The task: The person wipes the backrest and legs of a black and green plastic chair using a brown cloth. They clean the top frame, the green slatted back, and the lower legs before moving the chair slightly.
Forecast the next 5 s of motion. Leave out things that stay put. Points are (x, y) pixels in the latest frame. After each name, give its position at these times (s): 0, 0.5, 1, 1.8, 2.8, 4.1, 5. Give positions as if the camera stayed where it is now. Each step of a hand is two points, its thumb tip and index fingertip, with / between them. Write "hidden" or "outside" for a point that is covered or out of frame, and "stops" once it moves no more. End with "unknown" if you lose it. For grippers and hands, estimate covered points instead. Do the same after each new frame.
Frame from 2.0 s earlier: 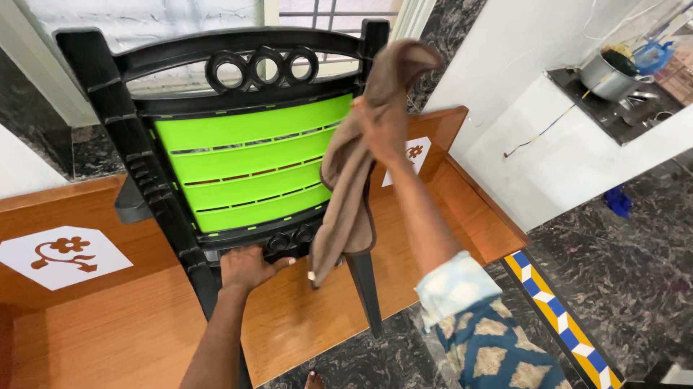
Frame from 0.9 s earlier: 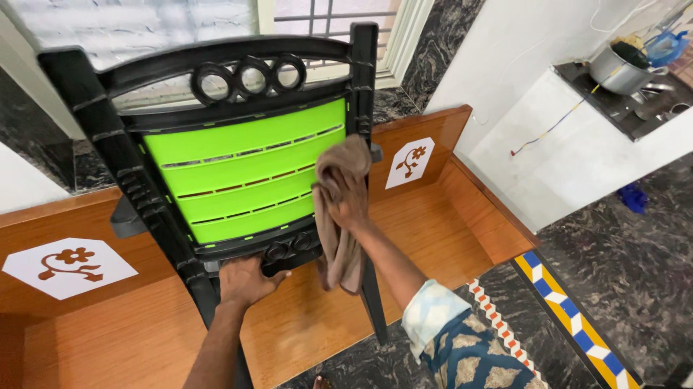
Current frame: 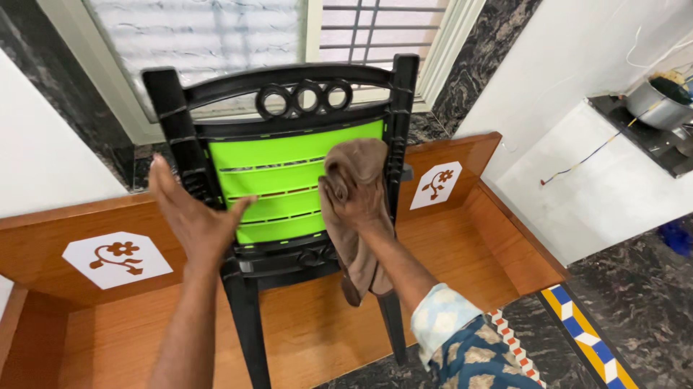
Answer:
brown cloth: (355, 214) (324, 208) (272, 219) (259, 211) (343, 191) (253, 243) (245, 265)
left hand: (252, 195)/(164, 159) (217, 173)/(200, 166) (195, 167)/(190, 164) (210, 177)/(194, 171) (219, 183)/(198, 170) (204, 189)/(208, 171) (192, 185)/(219, 179)
right hand: (321, 187)/(334, 166) (292, 170)/(341, 152) (242, 194)/(269, 153) (238, 157)/(238, 136) (324, 138)/(350, 118) (226, 227)/(233, 208) (225, 254)/(226, 233)

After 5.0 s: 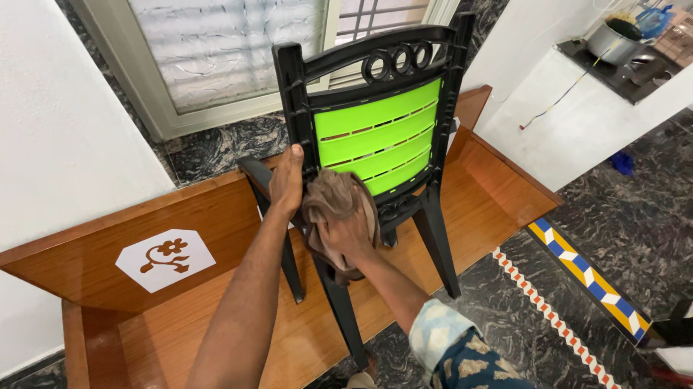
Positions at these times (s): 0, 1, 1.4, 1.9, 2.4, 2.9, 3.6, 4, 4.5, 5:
brown cloth: (339, 221) (353, 220) (355, 210) (344, 204) (377, 192) (355, 184) (365, 183) (315, 165) (317, 180) (320, 184)
left hand: (296, 150)/(295, 147) (293, 142)/(291, 148) (299, 145)/(301, 151) (301, 144)/(299, 149) (305, 148)/(302, 156) (309, 149)/(299, 159) (299, 152)/(293, 148) (273, 152)/(279, 143) (276, 155)/(275, 138) (279, 154)/(283, 145)
right hand: (319, 215)/(315, 196) (346, 210)/(353, 191) (345, 191)/(349, 174) (323, 175)/(326, 151) (390, 148)/(391, 138) (326, 159)/(331, 138) (349, 148)/(355, 140) (276, 129)/(284, 95) (279, 140)/(295, 108) (289, 153)/(292, 126)

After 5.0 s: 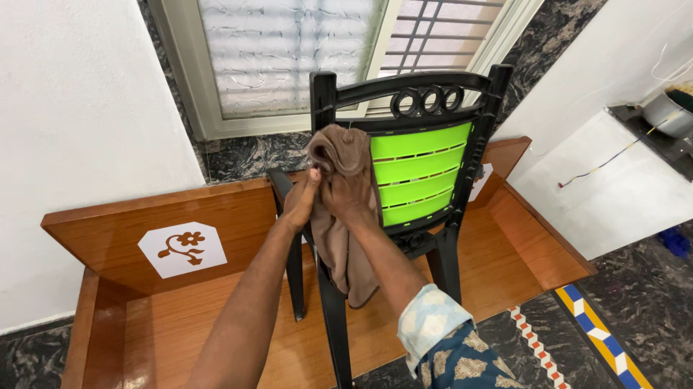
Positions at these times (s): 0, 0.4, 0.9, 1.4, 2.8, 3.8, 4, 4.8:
brown cloth: (343, 205) (346, 232) (349, 210) (348, 245) (397, 257) (454, 227) (468, 205) (441, 257)
left hand: (311, 172)/(316, 164) (310, 169)/(323, 172) (317, 170)/(317, 164) (325, 170)/(319, 165) (381, 237)/(369, 219) (389, 264)/(386, 235) stops
right hand: (320, 172)/(327, 148) (327, 213)/(330, 189) (329, 178)/(333, 151) (333, 238)/(338, 208) (394, 245)/(393, 232) (484, 195)/(472, 198) (486, 162)/(485, 150) (447, 234)/(445, 223)

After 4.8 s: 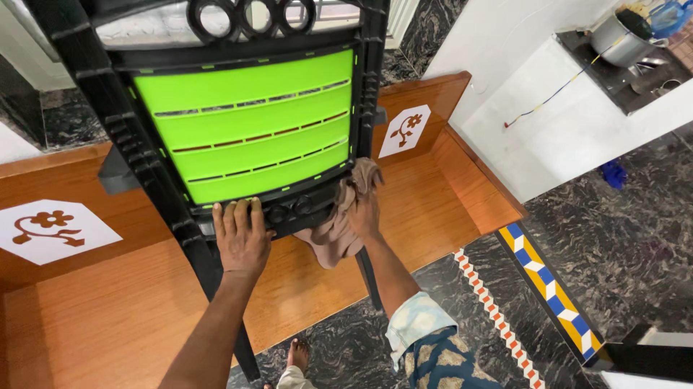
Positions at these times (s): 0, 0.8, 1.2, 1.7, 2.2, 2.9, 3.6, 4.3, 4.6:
brown cloth: (343, 214) (354, 235) (319, 235) (322, 237) (356, 223) (354, 229) (368, 310) (285, 253) (258, 237)
left hand: (272, 230)/(256, 199) (272, 231)/(255, 198) (269, 231)/(253, 199) (271, 231)/(256, 197) (273, 234)/(254, 200) (277, 235)/(259, 200) (275, 233)/(256, 195) (184, 192)/(181, 189) (184, 192)/(191, 201)
right hand: (348, 188)/(349, 174) (344, 224)/(345, 207) (287, 239)/(301, 221) (341, 222)/(349, 211) (341, 232)/(349, 217) (343, 232)/(355, 214) (384, 319)/(392, 298) (330, 226)/(312, 215) (248, 227)/(241, 227)

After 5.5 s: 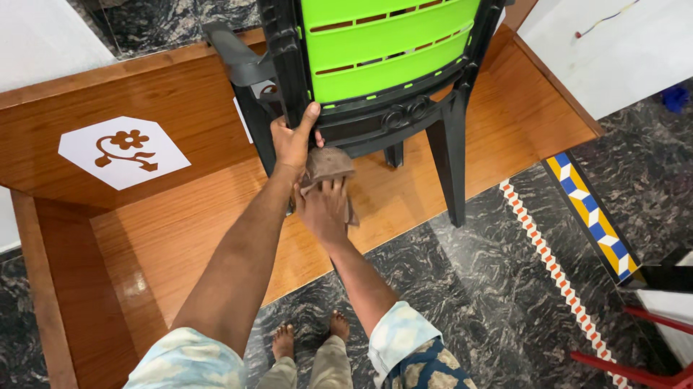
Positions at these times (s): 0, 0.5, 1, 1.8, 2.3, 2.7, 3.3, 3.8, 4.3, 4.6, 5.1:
black and green plastic chair: (384, 67) (386, 71) (382, 64) (376, 55) (377, 60) (377, 56) (376, 48) (374, 53) (372, 57) (370, 53) (367, 52)
brown cloth: (327, 175) (331, 239) (370, 217) (350, 187) (349, 173) (339, 172) (431, 162) (419, 153) (390, 164) (347, 150) (381, 169)
left hand: (317, 106)/(317, 120) (319, 105)/(316, 120) (319, 107)/(316, 122) (313, 114)/(309, 126) (313, 114)/(310, 125) (312, 112)/(308, 121) (314, 111)/(307, 119) (312, 112)/(307, 122) (310, 113)/(305, 124) (306, 118)/(300, 126) (304, 114)/(297, 122)
right hand: (296, 187)/(309, 171) (316, 252)/(338, 230) (377, 204)/(383, 200) (332, 204)/(337, 191) (336, 168)/(341, 147) (338, 181)/(336, 154) (425, 153)/(427, 121) (417, 146)/(426, 110) (387, 152)/(409, 117) (332, 183)/(329, 150) (398, 154)/(408, 115)

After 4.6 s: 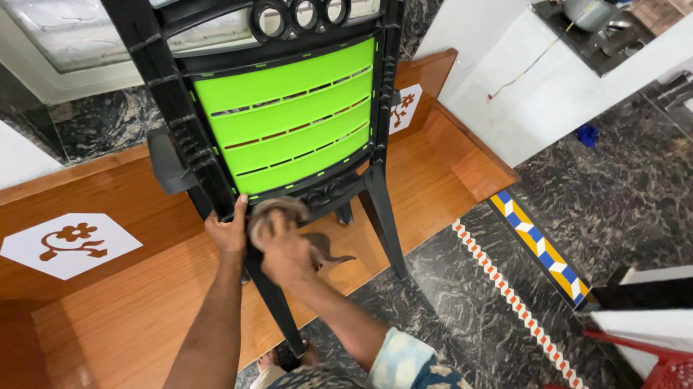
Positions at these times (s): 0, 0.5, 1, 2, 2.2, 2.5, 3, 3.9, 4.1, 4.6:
black and green plastic chair: (298, 135) (293, 136) (286, 132) (276, 137) (275, 152) (280, 173) (308, 215) (414, 295) (416, 308) (422, 340)
brown cloth: (284, 224) (319, 236) (379, 174) (363, 169) (368, 143) (339, 162) (331, 228) outside outside outside
left hand: (243, 198)/(239, 205) (239, 197)/(234, 204) (214, 191)/(164, 193) (115, 86)/(150, 111) (124, 111)/(145, 142) (162, 153)/(196, 165) (223, 213)/(224, 233) (249, 221)/(246, 223) (259, 235)/(256, 233) (297, 245)/(293, 247)
right hand: (272, 257)/(266, 226) (333, 220)/(337, 185) (382, 164)/(397, 135) (377, 137)/(377, 126) (392, 130)/(378, 122) (316, 123)/(366, 119) (354, 226)/(333, 205) (520, 363)/(542, 338) outside/(564, 375) outside

